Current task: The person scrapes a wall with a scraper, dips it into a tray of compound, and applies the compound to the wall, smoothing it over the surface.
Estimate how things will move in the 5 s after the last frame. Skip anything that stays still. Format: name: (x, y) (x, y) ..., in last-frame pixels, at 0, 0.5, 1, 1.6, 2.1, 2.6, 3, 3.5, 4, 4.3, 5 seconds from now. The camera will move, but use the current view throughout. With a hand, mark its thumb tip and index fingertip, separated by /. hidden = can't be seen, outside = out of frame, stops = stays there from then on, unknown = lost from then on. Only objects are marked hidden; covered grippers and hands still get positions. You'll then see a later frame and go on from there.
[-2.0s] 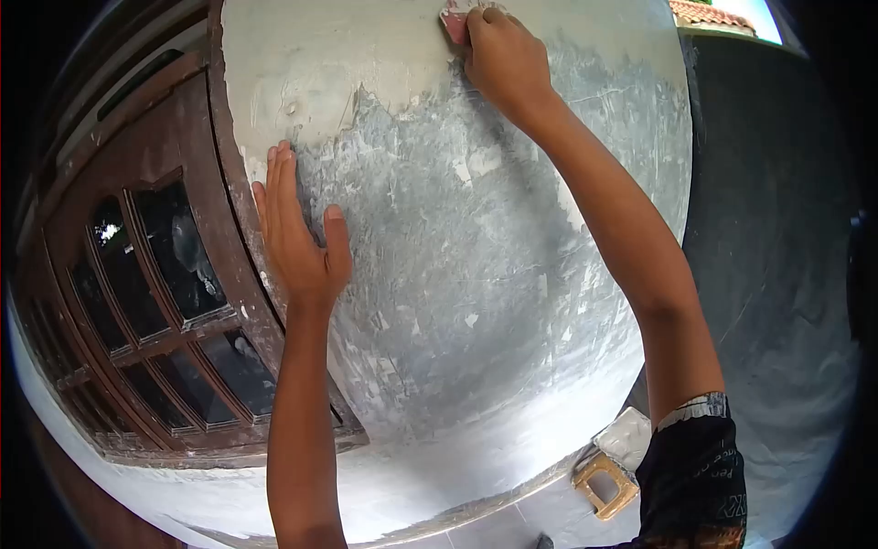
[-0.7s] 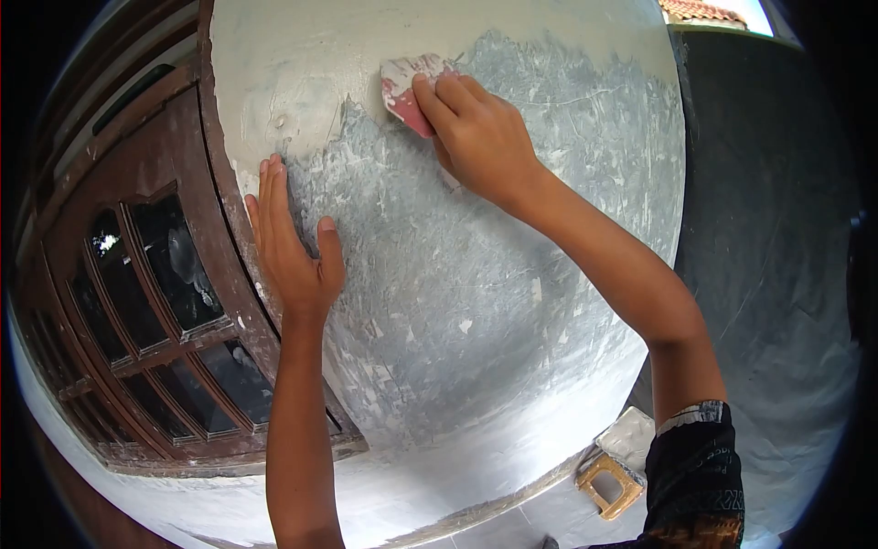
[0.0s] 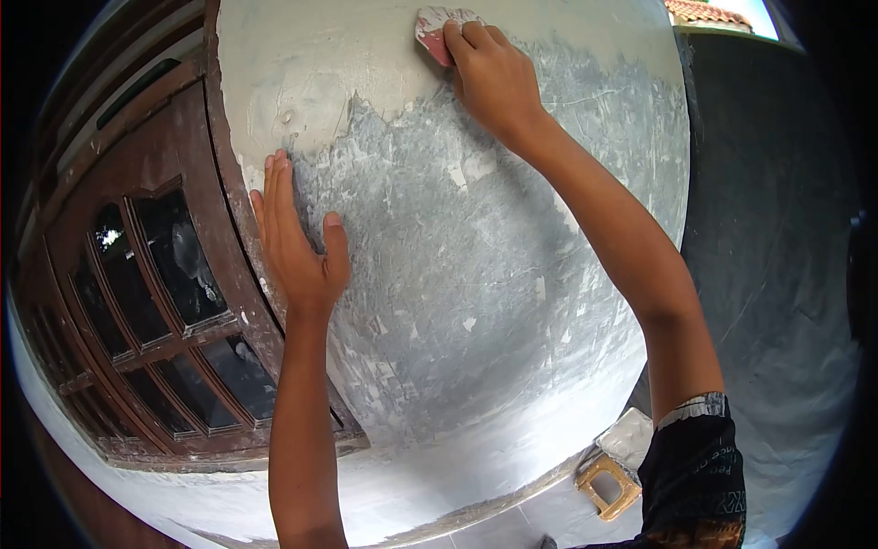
red plastic scraper: (443, 34) (426, 45) (436, 59) (408, 161) (389, 177) (435, 125) (455, 56) (448, 71) (438, 82) (438, 102) (419, 78)
right hand: (457, 65)/(451, 43) (444, 75)/(439, 61) (458, 93)/(447, 67) (421, 198)/(410, 161) (408, 197)/(390, 163) (448, 157)/(436, 125) (464, 94)/(460, 78) (458, 111)/(455, 98) (447, 118)/(442, 105) (451, 138)/(447, 119) (427, 116)/(421, 101)

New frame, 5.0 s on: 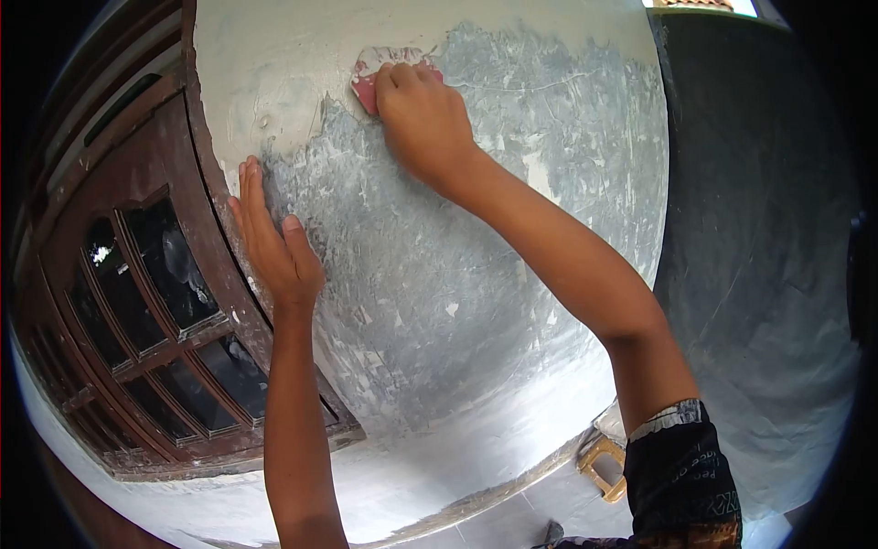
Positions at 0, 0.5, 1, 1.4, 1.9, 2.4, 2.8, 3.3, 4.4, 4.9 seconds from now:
red plastic scraper: (386, 75) (471, 256) (620, 300) (666, 338) (644, 423) (608, 452) (627, 452) (639, 441) (618, 430) (614, 429)
left hand: (285, 210)/(254, 163) (299, 217)/(265, 171) (573, 301)/(550, 260) (653, 329)/(644, 305) (640, 390)/(630, 380) (616, 419)/(606, 411) (617, 420)/(608, 411) (619, 426)/(609, 419) (616, 433)/(604, 428) (613, 437)/(602, 431)
right hand: (395, 111)/(388, 97) (485, 273)/(486, 281) (630, 295)/(617, 300) (670, 343)/(664, 342) (645, 428)/(643, 428) (608, 457)/(607, 457) (629, 453)/(627, 455) (645, 444)/(644, 443) (623, 432)/(621, 430) (620, 432)/(619, 429)

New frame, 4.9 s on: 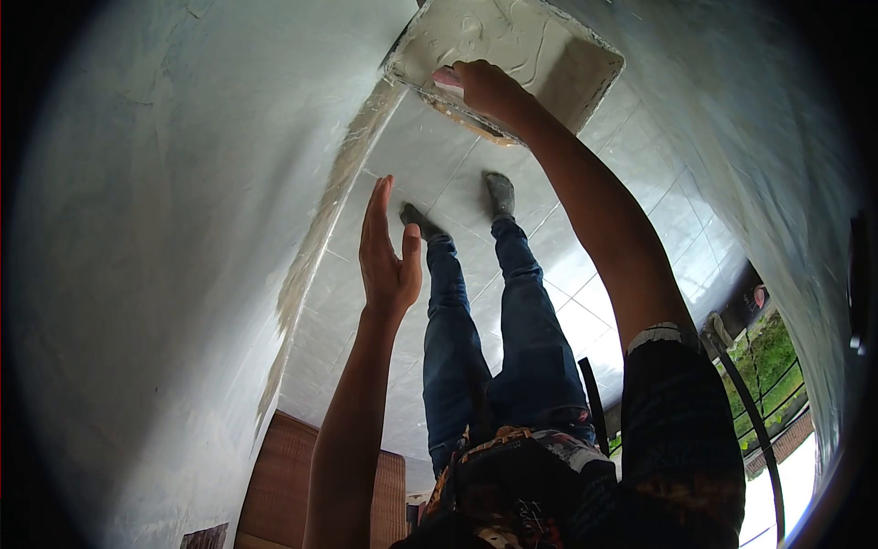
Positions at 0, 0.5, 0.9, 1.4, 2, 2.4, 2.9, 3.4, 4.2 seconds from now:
red plastic scraper: (449, 82) (491, 92) (537, 111) outside hidden hidden hidden hidden hidden
right hand: (466, 89)/(462, 78) (496, 91)/(495, 85) (567, 106)/(542, 102) (708, 535)/(700, 528) unknown

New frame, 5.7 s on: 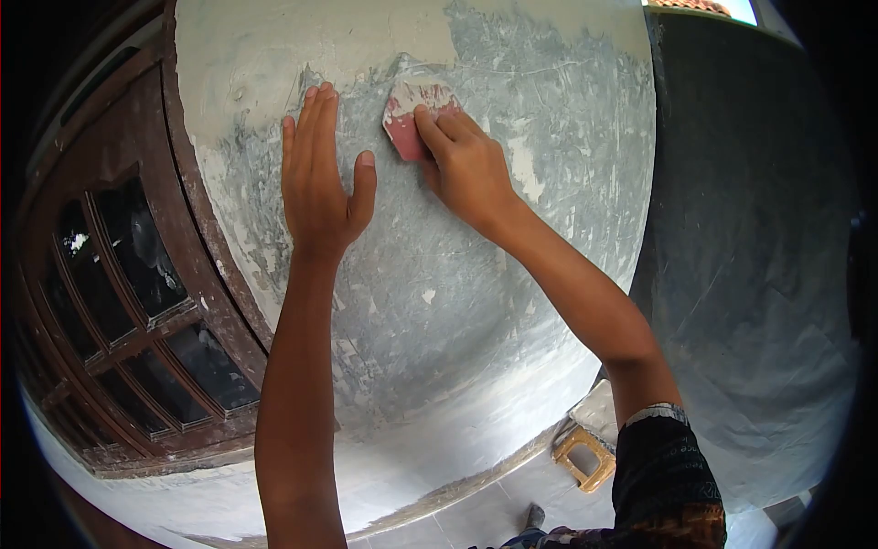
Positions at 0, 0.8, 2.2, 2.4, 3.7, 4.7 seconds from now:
red plastic scraper: (417, 117) (415, 33) (432, 22) (435, 114) (430, 22) (429, 53)
right hand: (433, 146)/(418, 108) (433, 71)/(424, 40) (449, 57)/(436, 25) (452, 146)/(436, 110) (446, 61)/(438, 30) (444, 88)/(436, 54)

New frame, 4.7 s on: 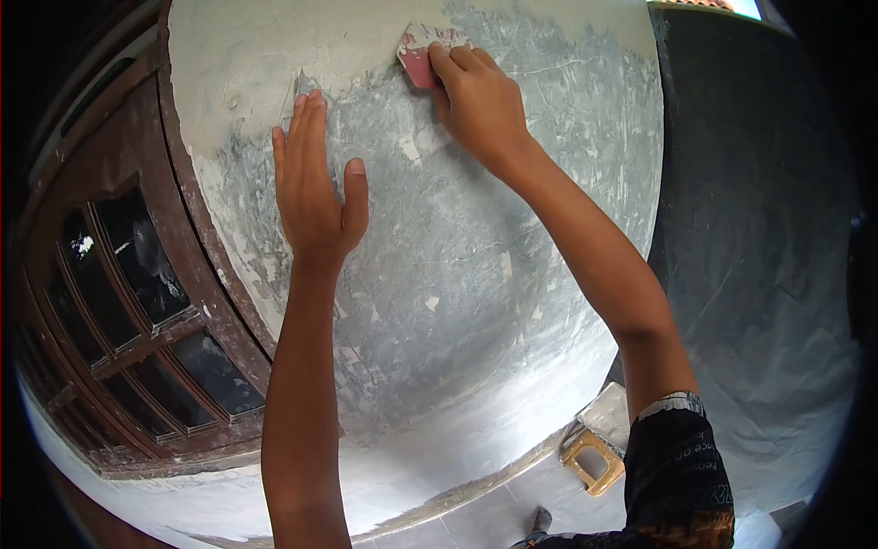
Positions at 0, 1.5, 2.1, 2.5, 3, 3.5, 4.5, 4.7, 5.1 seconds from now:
red plastic scraper: (427, 55) (434, 95) (436, 60) (440, 69) (483, 31) (487, 43) (418, 76) (433, 133) (455, 24)
right hand: (443, 90)/(433, 56) (446, 134)/(432, 94) (458, 89)/(443, 57) (461, 107)/(447, 68) (483, 50)/(479, 61) (489, 59)/(485, 73) (439, 105)/(431, 69) (450, 164)/(444, 123) (465, 67)/(463, 34)

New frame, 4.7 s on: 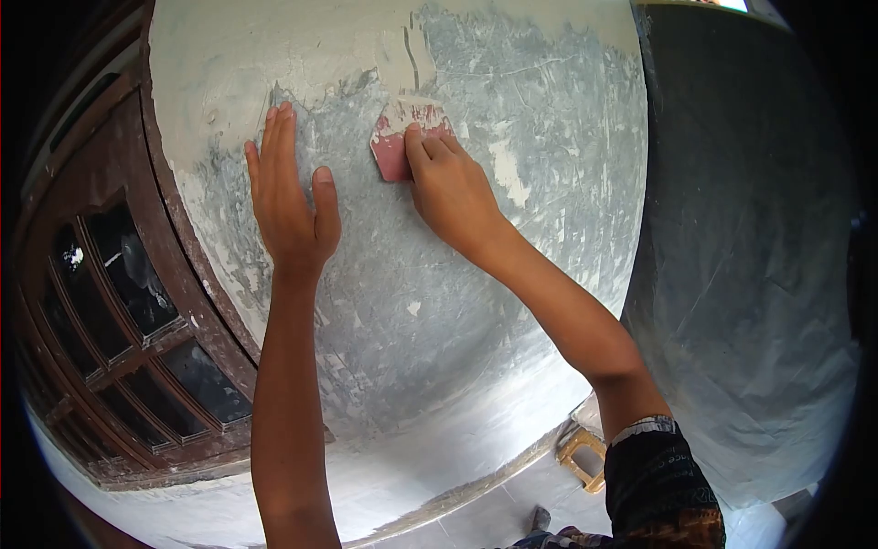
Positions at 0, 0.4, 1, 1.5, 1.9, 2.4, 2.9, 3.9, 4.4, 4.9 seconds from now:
red plastic scraper: (407, 139) (427, 29) (423, 21) (432, 38) (375, 114) (373, 124) (368, 110) (389, 73) (396, 49) (398, 35)
left hand: (315, 165)/(291, 110) (321, 163)/(293, 112) (320, 164)/(291, 111) (318, 163)/(290, 112) (319, 164)/(288, 111) (311, 164)/(281, 113) (291, 167)/(262, 113) (301, 165)/(268, 113) (292, 166)/(263, 114) (286, 167)/(256, 115)
right hand: (425, 169)/(419, 128) (438, 71)/(435, 38) (433, 66)/(433, 48) (442, 81)/(437, 48) (403, 135)/(392, 101) (397, 148)/(382, 112) (394, 133)/(379, 98) (412, 109)/(398, 70) (414, 89)/(401, 53) (417, 74)/(404, 39)

